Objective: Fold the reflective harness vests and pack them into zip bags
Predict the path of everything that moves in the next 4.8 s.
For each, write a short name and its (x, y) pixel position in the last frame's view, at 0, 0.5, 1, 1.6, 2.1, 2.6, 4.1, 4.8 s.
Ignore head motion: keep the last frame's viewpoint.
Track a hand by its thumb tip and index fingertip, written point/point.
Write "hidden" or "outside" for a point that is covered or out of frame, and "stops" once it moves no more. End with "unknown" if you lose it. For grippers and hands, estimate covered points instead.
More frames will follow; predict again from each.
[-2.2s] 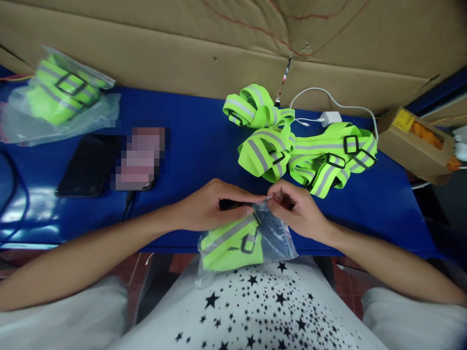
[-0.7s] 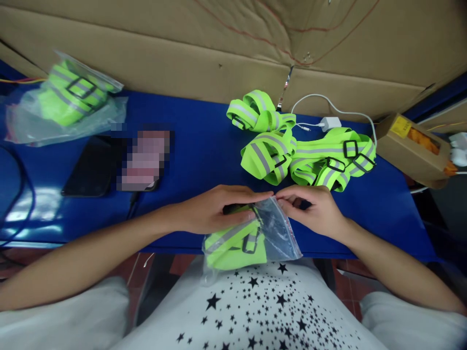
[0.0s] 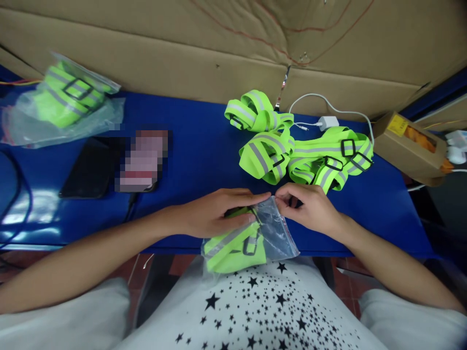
zip bag with folded neon vest: (245, 239) (246, 238) (245, 238) (246, 238) (246, 238) (245, 242) (37, 110) (42, 116)
left hand: (254, 217)/(274, 195) (253, 217)/(274, 192) (252, 216)/(274, 194) (253, 218)/(274, 195) (252, 220)/(275, 197) (253, 220)/(273, 198) (25, 90)/outside unknown
right hand: (278, 200)/(278, 203) (279, 195)/(278, 197) (275, 207)/(275, 205) (277, 200)/(281, 208) (277, 203)/(282, 209) (275, 199)/(279, 204) (280, 200)/(273, 206) (269, 219)/(264, 218)

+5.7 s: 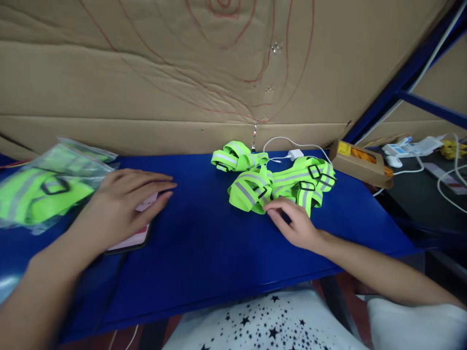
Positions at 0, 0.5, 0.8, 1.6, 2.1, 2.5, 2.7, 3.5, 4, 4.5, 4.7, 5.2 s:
neon reflective harness vest: (250, 191) (246, 193) (212, 188) (197, 190) (221, 215) (217, 214) (219, 215) (217, 206) (216, 203) (212, 200) stops
left hand: (168, 196)/(175, 188) (200, 207)/(207, 199) (208, 223)/(207, 182) (207, 235)/(213, 197) (221, 245)/(240, 215) (218, 231)/(229, 203) (215, 225)/(226, 198) (205, 203)/(210, 185) (215, 233)/(230, 215) (246, 251)/(247, 238) (253, 248)/(250, 239) (244, 241)/(242, 232)
right hand: (271, 216)/(264, 212) (256, 187)/(239, 177) (221, 169)/(223, 159) (230, 234)/(218, 213) (254, 265)/(236, 244) (265, 271)/(259, 263) (263, 239)/(251, 230) (265, 247)/(277, 249) (264, 247)/(253, 234) (260, 221)/(253, 219) (261, 222)/(255, 222) (255, 249)/(248, 222)

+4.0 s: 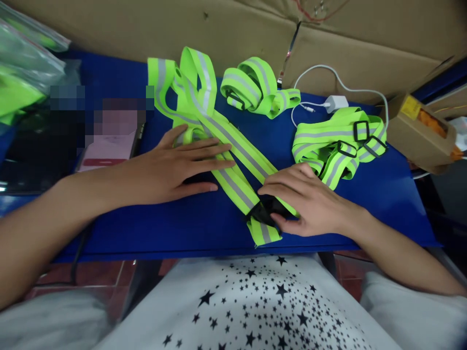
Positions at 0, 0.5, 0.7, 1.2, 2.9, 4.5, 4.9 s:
neon reflective harness vest: (219, 146) (213, 137) (213, 138) (211, 140) (220, 137) hidden hidden
left hand: (214, 184)/(236, 166) (254, 215)/(257, 199) (260, 210)/(257, 199) (249, 200)/(247, 190) unknown
right hand: (273, 211)/(263, 195) (276, 182)/(268, 177) (278, 183)/(270, 181) (261, 212)/(258, 180) (289, 202)/(279, 168) unknown

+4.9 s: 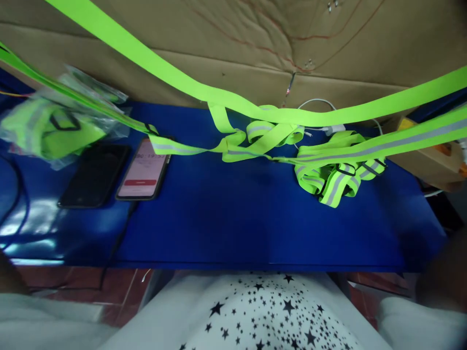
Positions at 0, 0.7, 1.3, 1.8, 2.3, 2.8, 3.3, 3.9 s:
neon reflective harness vest: hidden (251, 145) (240, 157) stops

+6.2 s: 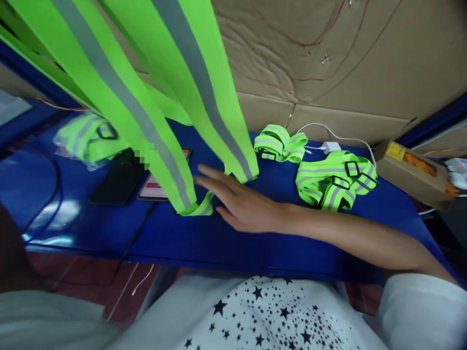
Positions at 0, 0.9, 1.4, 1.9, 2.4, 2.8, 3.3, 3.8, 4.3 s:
neon reflective harness vest: hidden (236, 180) (275, 186) (293, 196) (260, 180) (243, 177) (244, 175) (251, 179) (248, 173)
right hand: (222, 206)/(194, 185) (300, 204)/(290, 181) (325, 189)/(318, 178) (344, 218)/(351, 190) (304, 230)/(295, 228) (295, 248)/(289, 248) (301, 253)/(292, 228) (317, 234)/(297, 225) (297, 221)/(291, 215)

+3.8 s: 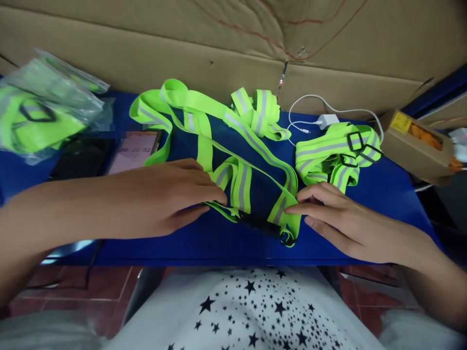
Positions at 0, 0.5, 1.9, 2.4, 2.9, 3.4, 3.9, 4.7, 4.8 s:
neon reflective harness vest: (230, 165) (228, 158) (235, 184) (230, 179) (225, 177) (223, 178) (213, 170) (214, 162) (215, 166)
left hand: (211, 205)/(227, 208) (252, 194)/(259, 201) (250, 257)/(313, 189) (216, 170)/(241, 170) (219, 199)/(266, 172) (236, 180)/(265, 181) (259, 219)/(275, 206) (261, 204)/(260, 205) (249, 218)/(254, 208)
right hand: (308, 224)/(286, 215) (286, 210)/(280, 203) (284, 244)/(290, 256) (281, 257)/(279, 246) (281, 233)/(273, 233) (276, 254)/(272, 250) (275, 246)/(272, 241) (271, 229)/(256, 221) (271, 230)/(257, 223)

